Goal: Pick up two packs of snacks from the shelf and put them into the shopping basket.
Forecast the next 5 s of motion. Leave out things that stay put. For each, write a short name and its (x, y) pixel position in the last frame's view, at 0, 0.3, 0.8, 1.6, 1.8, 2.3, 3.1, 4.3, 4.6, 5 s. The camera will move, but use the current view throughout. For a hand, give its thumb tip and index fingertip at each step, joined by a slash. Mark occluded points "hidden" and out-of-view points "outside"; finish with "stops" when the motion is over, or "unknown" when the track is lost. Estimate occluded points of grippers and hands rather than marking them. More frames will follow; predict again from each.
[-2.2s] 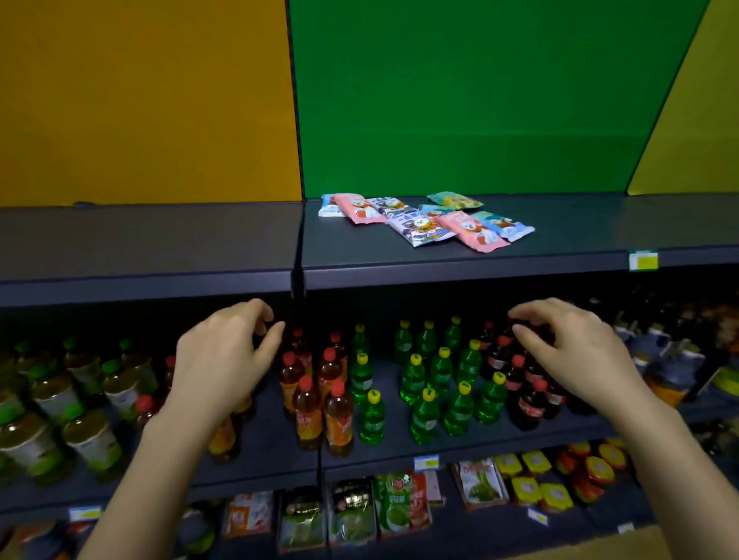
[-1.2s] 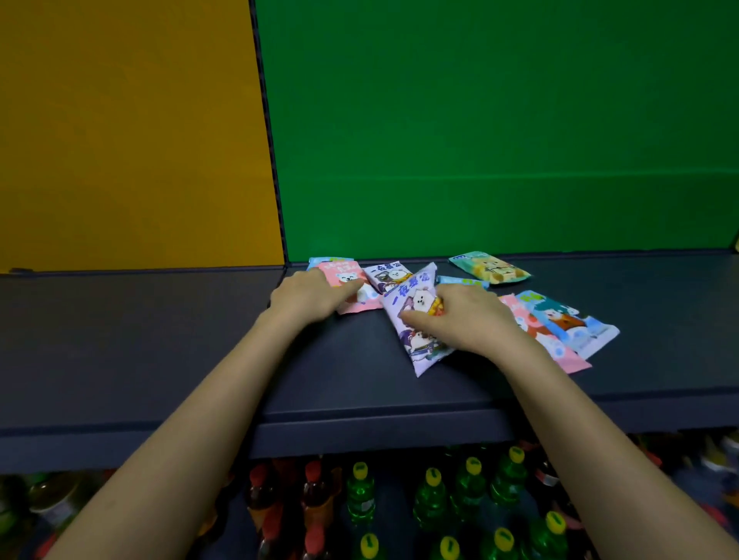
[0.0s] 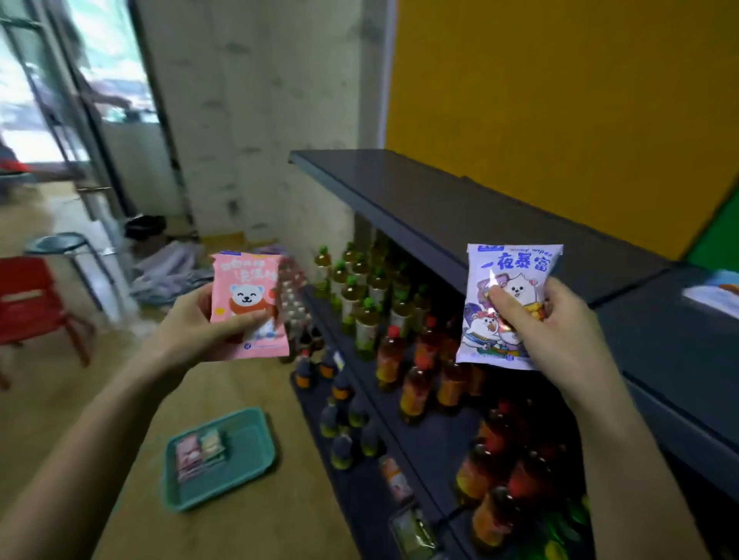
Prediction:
pink polar bear snack pack: (247, 305) (29, 369) (25, 370) (153, 426) (170, 440) (179, 450) (177, 456) stops
lavender cartoon snack pack: (507, 305) (266, 324) (160, 340) (191, 411) (200, 429) (201, 443) stops
left hand: (266, 315)/(260, 298) (55, 375)/(48, 358) (31, 371)/(37, 361) (154, 426)/(151, 429) (170, 441)/(167, 444) (181, 449)/(170, 455) (109, 297)/(104, 302) (309, 379)/(313, 374) (383, 378)/(384, 369) (562, 310)/(547, 302)
right hand: (491, 287)/(500, 299) (252, 315)/(265, 319) (146, 337)/(156, 338) (191, 411)/(194, 411) (198, 429)/(203, 430) (202, 443)/(211, 443) (231, 286)/(236, 284) outside outside outside

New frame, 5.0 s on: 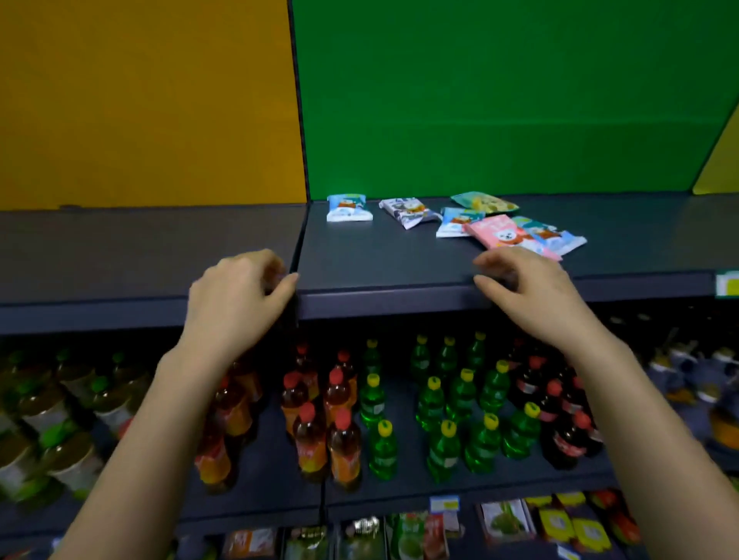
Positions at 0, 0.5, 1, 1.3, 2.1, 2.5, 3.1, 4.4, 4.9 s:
blue cartoon snack pack: (348, 207) (355, 202) (354, 196) (336, 189) outside hidden hidden outside outside
lavender cartoon snack pack: (409, 211) (404, 205) (399, 205) (403, 192) (184, 386) hidden outside outside outside
left hand: (298, 270)/(281, 272) (358, 193)/(335, 205) (367, 208)/(344, 203) (346, 194)/(341, 194) outside unknown
right hand: (476, 280)/(472, 266) (404, 197)/(426, 208) (392, 209)/(406, 210) (392, 191)/(409, 191) (171, 376)/(168, 365) outside outside outside outside

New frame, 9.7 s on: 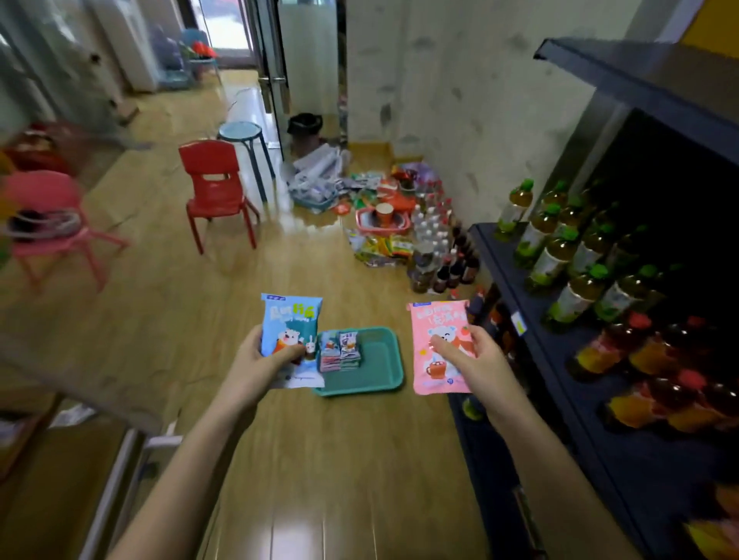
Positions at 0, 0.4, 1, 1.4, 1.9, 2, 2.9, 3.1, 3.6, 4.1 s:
blue cartoon snack pack: (291, 341) (309, 315) (326, 332) (330, 342) stops
pink polar bear snack pack: (441, 346) (395, 311) (359, 331) (349, 344) stops
left hand: (302, 347)/(296, 335) (312, 305)/(312, 303) (325, 330)/(323, 328) (330, 341)/(328, 341) (325, 341)/(319, 340) (324, 333)/(320, 333) (405, 170)/(395, 176) (445, 186)/(431, 191) outside/(711, 371) unknown
right hand: (430, 338)/(440, 328) (390, 304)/(392, 299) (359, 324)/(359, 326) (351, 341)/(353, 341) (350, 338)/(357, 339) (358, 330)/(361, 330) (528, 213)/(532, 211) (574, 274)/(583, 269) outside unknown

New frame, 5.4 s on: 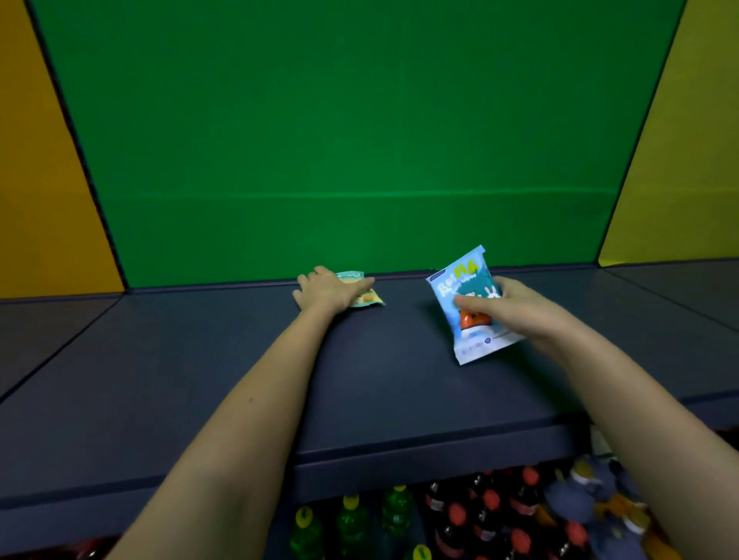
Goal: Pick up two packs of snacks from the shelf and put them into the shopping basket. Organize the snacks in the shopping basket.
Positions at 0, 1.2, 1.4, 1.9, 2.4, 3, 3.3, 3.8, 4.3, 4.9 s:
green and yellow bear snack pack: (359, 290) hidden hidden hidden hidden outside outside outside outside outside
blue cartoon snack pack: (475, 305) hidden hidden hidden hidden outside outside outside outside outside

